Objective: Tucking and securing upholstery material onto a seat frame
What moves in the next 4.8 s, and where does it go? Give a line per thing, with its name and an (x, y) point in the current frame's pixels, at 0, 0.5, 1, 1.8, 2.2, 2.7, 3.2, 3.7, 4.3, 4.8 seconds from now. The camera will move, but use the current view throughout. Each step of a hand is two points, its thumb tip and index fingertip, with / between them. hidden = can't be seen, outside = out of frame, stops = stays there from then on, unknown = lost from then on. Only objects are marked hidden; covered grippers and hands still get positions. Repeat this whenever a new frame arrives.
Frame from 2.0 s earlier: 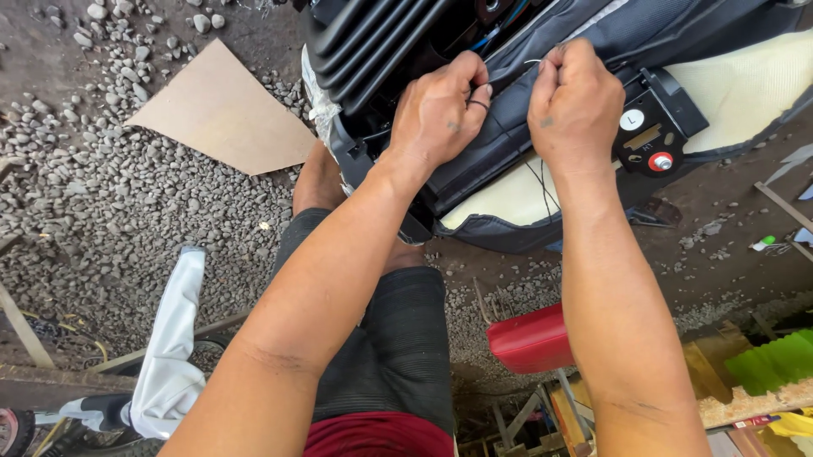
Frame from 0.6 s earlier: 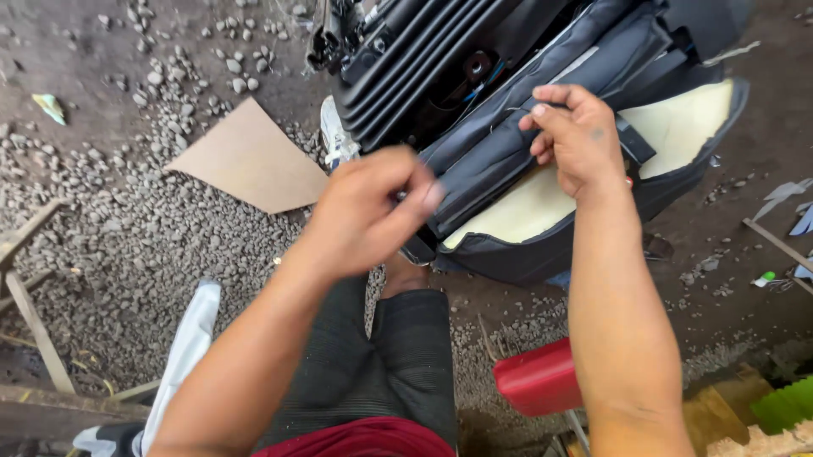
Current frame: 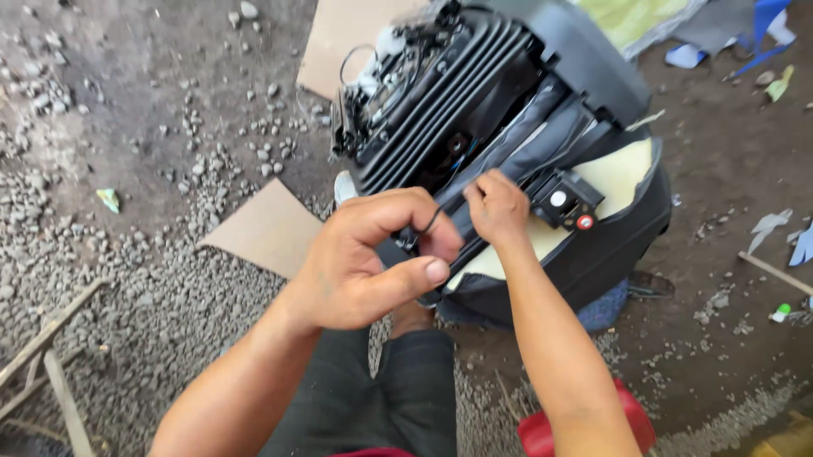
black sewing thread: (434, 218) (491, 230) (526, 237) (519, 225) (519, 225) (520, 223) (518, 222) (516, 216) (503, 209) (460, 169)
left hand: (439, 270)/(445, 253) (514, 187)/(526, 170) (494, 192)/(492, 190) (469, 185)/(470, 179) (470, 177)/(467, 180) (473, 180)/(474, 177) (473, 180)/(471, 178) (462, 177)/(451, 191) (451, 175)/(442, 183) (447, 175)/(444, 182)

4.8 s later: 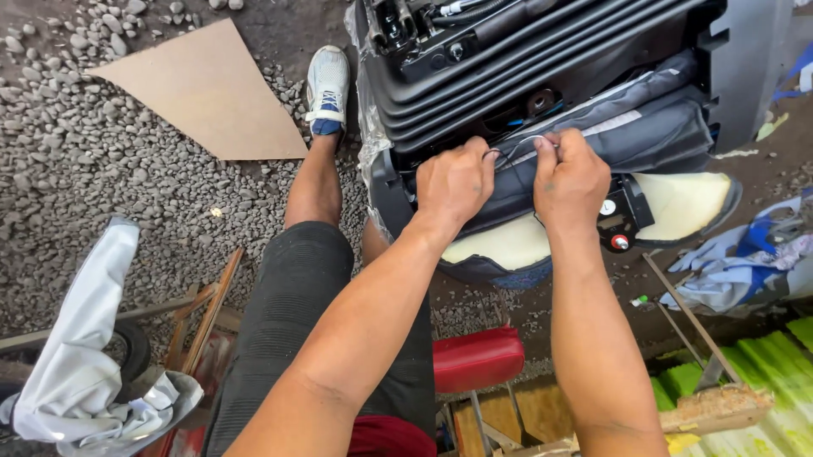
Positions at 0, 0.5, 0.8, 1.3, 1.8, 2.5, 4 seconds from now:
curved metal needle: (537, 137) (531, 130) (527, 126) (524, 123) (525, 117) (528, 127) hidden
black sewing thread: (511, 157) (509, 153) (508, 150) (504, 148) (501, 147) (497, 146) (564, 264)
left hand: (492, 158)/(479, 160) (490, 155)/(480, 155) (490, 154)/(481, 155) (484, 154)/(481, 156) (482, 154)/(484, 149) (461, 171)/(474, 147) (517, 216)/(539, 193)
right hand: (537, 139)/(547, 140) (533, 128)/(540, 137) (531, 127)/(536, 135) (534, 123)/(536, 129) (531, 125)/(534, 124) (538, 130)/(542, 119) outside

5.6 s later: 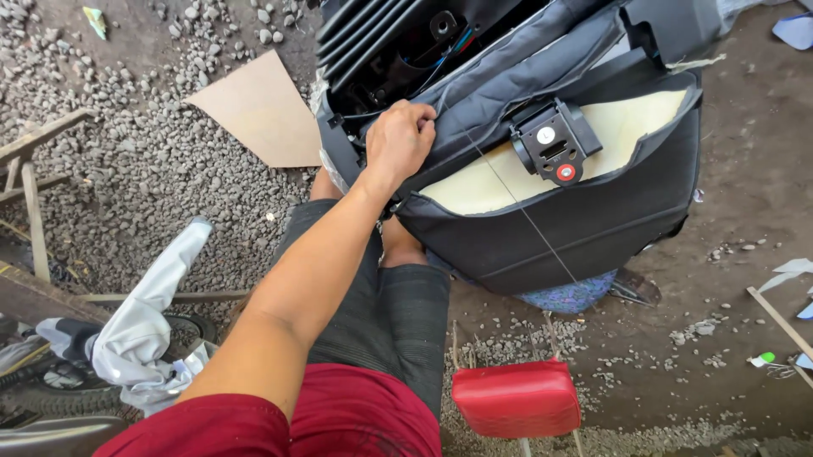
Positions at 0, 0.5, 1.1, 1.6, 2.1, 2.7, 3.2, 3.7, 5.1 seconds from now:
black sewing thread: (521, 209) (523, 202) (470, 184) (421, 167) (416, 164) (418, 163) (412, 148) (410, 149) (361, 77)
left hand: (431, 128)/(432, 121) (431, 114)/(426, 121) (416, 110)/(415, 97) (420, 97)/(408, 97) (410, 99)/(403, 94) (405, 112)/(399, 96) (395, 101)/(392, 100) (392, 100)/(392, 100) (273, 47)/(282, 41)

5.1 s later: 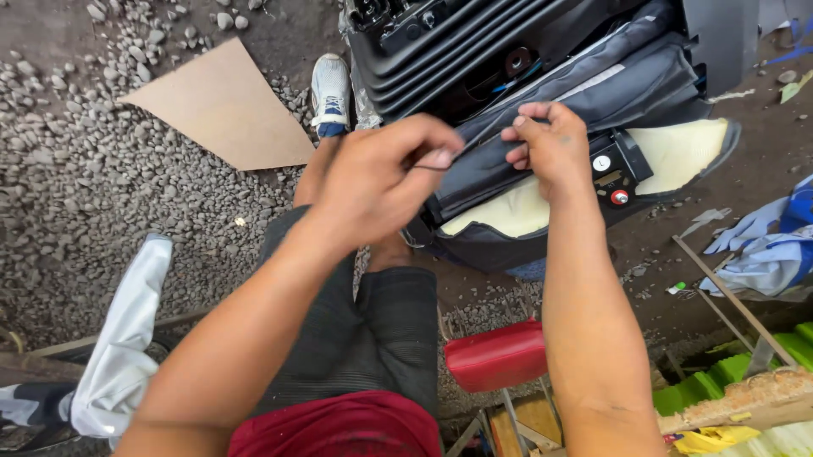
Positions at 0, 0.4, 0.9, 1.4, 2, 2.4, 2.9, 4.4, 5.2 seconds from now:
black sewing thread: (473, 145) (442, 178) (467, 199) (478, 209) (476, 208) (475, 206) (479, 208) hidden (485, 194)
left hand: (443, 160)/(453, 154) (427, 254)/(451, 225) (486, 151)/(510, 108) (509, 199)/(502, 196) (460, 144)/(463, 130) (461, 141)/(464, 146) (467, 141)/(471, 144) (476, 134)/(475, 132) (481, 135)/(478, 134)
right hand: (519, 123)/(522, 110) (476, 148)/(486, 142) unknown

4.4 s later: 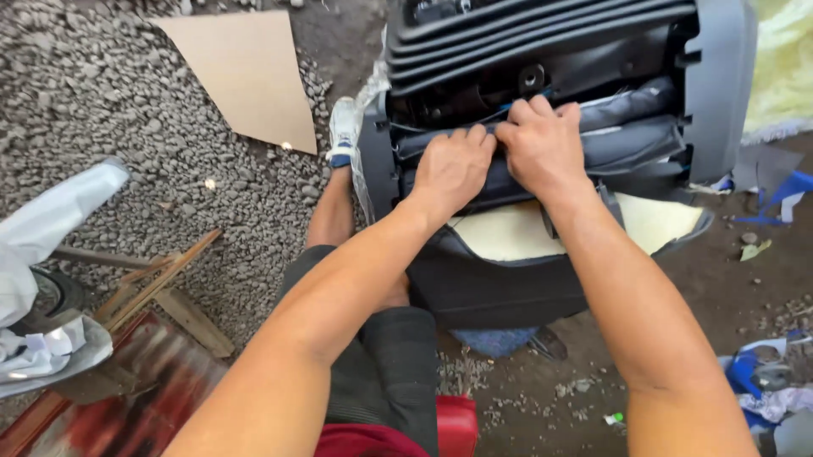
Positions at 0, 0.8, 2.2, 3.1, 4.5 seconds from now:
black sewing thread: hidden (464, 213) hidden (470, 213) (437, 142)
left hand: (482, 149)/(482, 147) (487, 152)/(485, 148) (480, 144)/(476, 152) (494, 176)/(497, 150) (462, 123)/(433, 131)
right hand: (509, 136)/(509, 138) (507, 134)/(509, 138) (507, 139)/(506, 140) (510, 127)/(507, 141) (525, 150)/(531, 143)

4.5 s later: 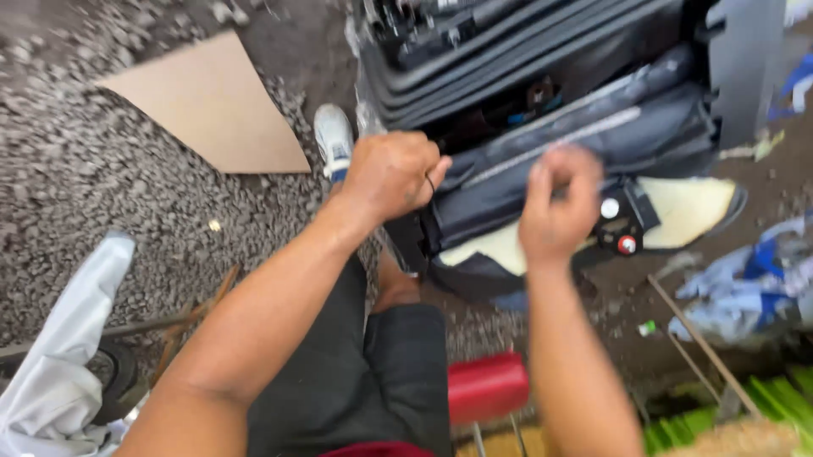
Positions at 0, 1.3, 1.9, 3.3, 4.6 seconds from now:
curved metal needle: hidden hidden (504, 158) (472, 151) (487, 142)
black sewing thread: (432, 184) (466, 246) hidden (491, 234) (479, 220)
left hand: (452, 161)/(425, 173) (468, 159)/(466, 149) (446, 189)/(463, 169) (441, 189)/(459, 163) (410, 175)/(432, 152)
right hand: (522, 169)/(527, 160) (557, 399)/(563, 389) (501, 159)/(509, 162) (476, 156)/(483, 159) (493, 148)/(495, 143)

